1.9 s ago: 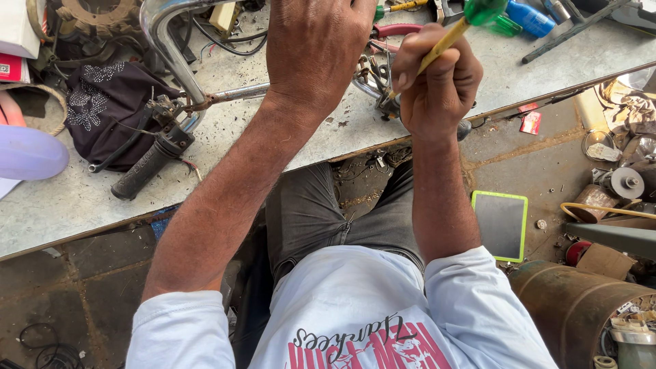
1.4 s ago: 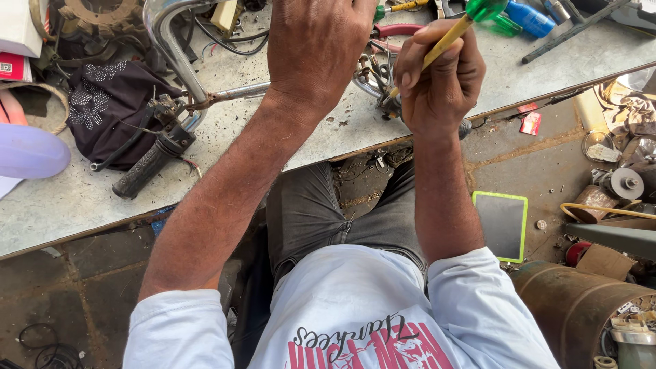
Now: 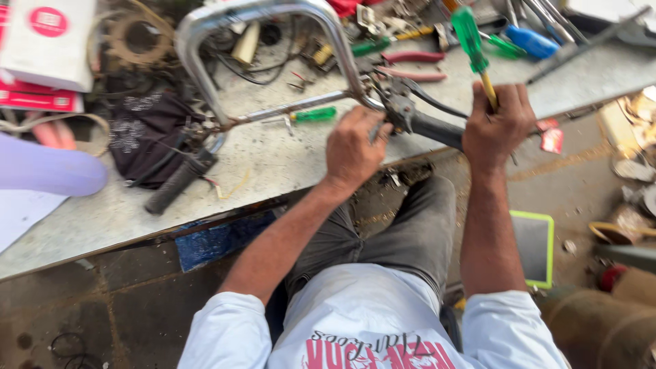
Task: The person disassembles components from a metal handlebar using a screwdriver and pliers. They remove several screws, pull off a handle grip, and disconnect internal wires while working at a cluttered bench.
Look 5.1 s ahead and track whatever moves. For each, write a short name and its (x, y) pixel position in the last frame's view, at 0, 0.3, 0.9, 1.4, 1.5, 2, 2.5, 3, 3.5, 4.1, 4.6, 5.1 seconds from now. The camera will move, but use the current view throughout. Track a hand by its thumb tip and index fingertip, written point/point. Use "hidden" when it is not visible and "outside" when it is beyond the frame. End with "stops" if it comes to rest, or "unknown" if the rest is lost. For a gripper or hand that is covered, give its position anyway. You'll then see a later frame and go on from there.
chrome handlebar with black grips and brake lever: (292, 107) (289, 107) (288, 113) (292, 112) (291, 115) (304, 115) (329, 112) (347, 120) (338, 120) stops
long screwdriver with green handle and yellow shaft: (485, 80) (482, 89) (478, 96) (475, 94) (475, 98) (471, 103) (496, 102) (528, 76) (532, 90) (557, 109) (555, 96) (555, 99)
left hand: (390, 129)/(382, 119) (389, 128)/(384, 125) (376, 116)/(372, 117) (346, 176)/(334, 164) (348, 191)/(331, 178) (268, 105)/(226, 83) (322, 90)/(278, 60) (363, 132)/(311, 112) (354, 131)/(306, 109) (353, 131)/(302, 105) stops
right hand: (476, 83)/(487, 103) (472, 91)/(483, 111) (468, 92)/(479, 109) (464, 91)/(476, 109) (463, 94)/(476, 110) (460, 99)/(474, 115) (479, 86)/(489, 105) (542, 75)/(588, 58) (507, 91)/(641, 42) (531, 109)/outside (523, 102)/outside (522, 105)/outside

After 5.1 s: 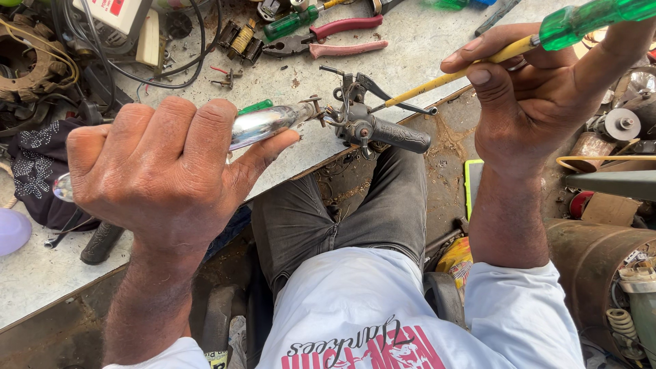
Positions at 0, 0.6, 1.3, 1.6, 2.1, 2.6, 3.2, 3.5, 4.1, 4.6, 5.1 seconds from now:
chrome handlebar with black grips and brake lever: (266, 124) (262, 124) (258, 115) (252, 122) (247, 120) (244, 119) (258, 107) (262, 106) (279, 101) (285, 97) (274, 96)
long screwdriver with green handle and yellow shaft: (512, 50) (510, 70) (449, 82) (435, 95) (438, 103) (434, 101) (435, 116) (434, 59) (431, 43) (422, 62) (425, 35)
left hand: (286, 140)/(213, 123) (279, 144)/(210, 122) (274, 136)/(207, 111) (280, 137)/(209, 118) (265, 124)/(205, 118) (268, 116)/(204, 121) (282, 127)/(208, 103) (278, 128)/(203, 107) (273, 125)/(188, 104) (257, 120)/(176, 95) (240, 125)/(163, 101)
right hand: (477, 63)/outside (500, 69)/(619, 12) (631, 81)/(579, 36) (635, 93)/(558, 47) (559, 117)/(540, 140) (569, 142)/(546, 122) (581, 112)/(617, 45) (465, 65)/outside (444, 58)/(431, 32) (436, 60)/(410, 24) (436, 59)/(399, 41)

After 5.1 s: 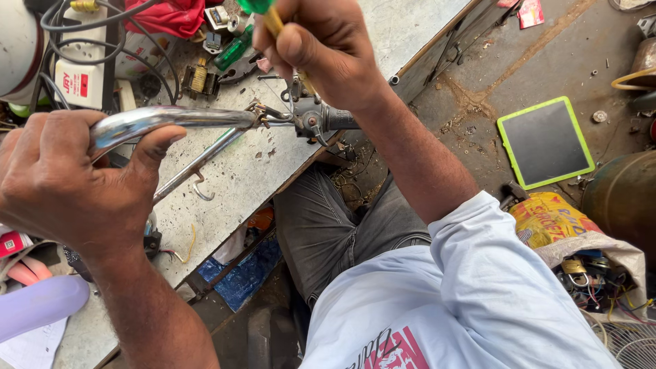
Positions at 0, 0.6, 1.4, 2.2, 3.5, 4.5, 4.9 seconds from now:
chrome handlebar with black grips and brake lever: (200, 118) (201, 121) (197, 123) (198, 121) (196, 121) (168, 117) (182, 113)
long screwdriver with green handle and yellow shaft: (275, 23) (248, 30) (273, 5) (314, 94) (331, 4) (329, 35) (329, 35)
left hand: (170, 153)/(102, 149) (157, 156)/(93, 158) (155, 157)/(86, 161) (157, 152)/(85, 156) (166, 146)/(95, 150) (173, 144)/(95, 140) (167, 141)/(96, 133)
right hand: (290, 43)/(260, 37) (269, 47)/(231, 41) (292, 23)/(249, 27) (324, 105)/(320, 97) (336, 11)/outside (303, 135)/(303, 88) (304, 128)/(302, 92)

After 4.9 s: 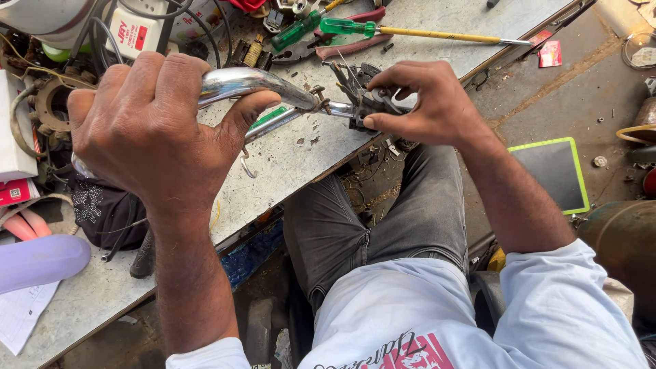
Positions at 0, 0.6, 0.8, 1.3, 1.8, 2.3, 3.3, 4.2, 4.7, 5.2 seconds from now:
chrome handlebar with black grips and brake lever: (269, 84) (274, 76) (274, 76) (276, 76) (279, 78) (285, 102) (317, 177) (322, 187) (320, 187) (305, 163)
left hand: (269, 107)/(195, 88) (265, 102)/(190, 78) (267, 103)/(192, 78) (266, 106)/(195, 44) (256, 111)/(192, 48) (264, 131)/(187, 116) (297, 279)/(247, 281) (311, 298)/(266, 300) (309, 309)/(260, 304) (295, 226)/(229, 246)
right hand: (370, 121)/(374, 86) (377, 101)/(361, 78) (375, 99)/(363, 83) (366, 108)/(369, 75) (362, 118)/(365, 81) (341, 169)/(364, 135) (400, 135)/(405, 110) (377, 122)/(374, 116) (377, 119)/(377, 118) (399, 105)/(398, 94)

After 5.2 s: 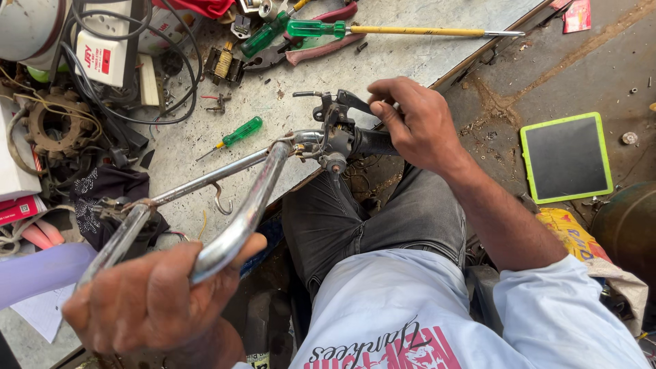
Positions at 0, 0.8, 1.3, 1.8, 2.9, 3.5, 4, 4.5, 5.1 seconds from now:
chrome handlebar with black grips and brake lever: (272, 172) (272, 129) (291, 137) (194, 139) (159, 182) (163, 192) (159, 200) (155, 200) (150, 201)
left hand: (255, 236)/(193, 257) (255, 156)/(182, 134) (266, 182)/(204, 141) (127, 189)/(92, 162) (72, 185)/outside (74, 205)/(19, 224) (83, 216)/(57, 224) unknown
right hand: (373, 105)/(373, 92) (444, 159)/(451, 142) (429, 205)/(435, 186) (319, 244)/(323, 205) (291, 246)/(294, 206) (238, 189)/(254, 183) (239, 189)/(260, 190) (247, 200)/(255, 175) (259, 218)/(260, 204)

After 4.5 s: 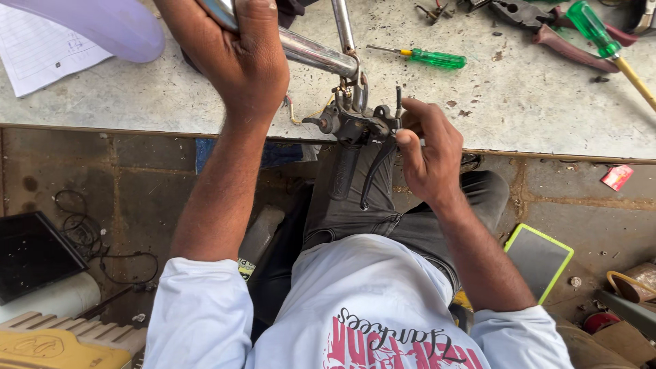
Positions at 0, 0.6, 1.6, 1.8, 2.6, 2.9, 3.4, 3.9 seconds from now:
chrome handlebar with black grips and brake lever: (321, 57) (322, 54) (299, 63) (294, 58) (322, 50) (346, 38) (367, 32) (364, 31)
short curved cable piece: hidden hidden hidden hidden hidden (464, 128) (423, 98) (460, 84)
right hand: (401, 133)/(405, 110) (381, 156)/(378, 141) (381, 155)/(401, 140) (381, 155)/(400, 135) (396, 152)/(421, 129) (422, 131)/(445, 115) (377, 126)/(389, 118) (428, 102)/(433, 106)

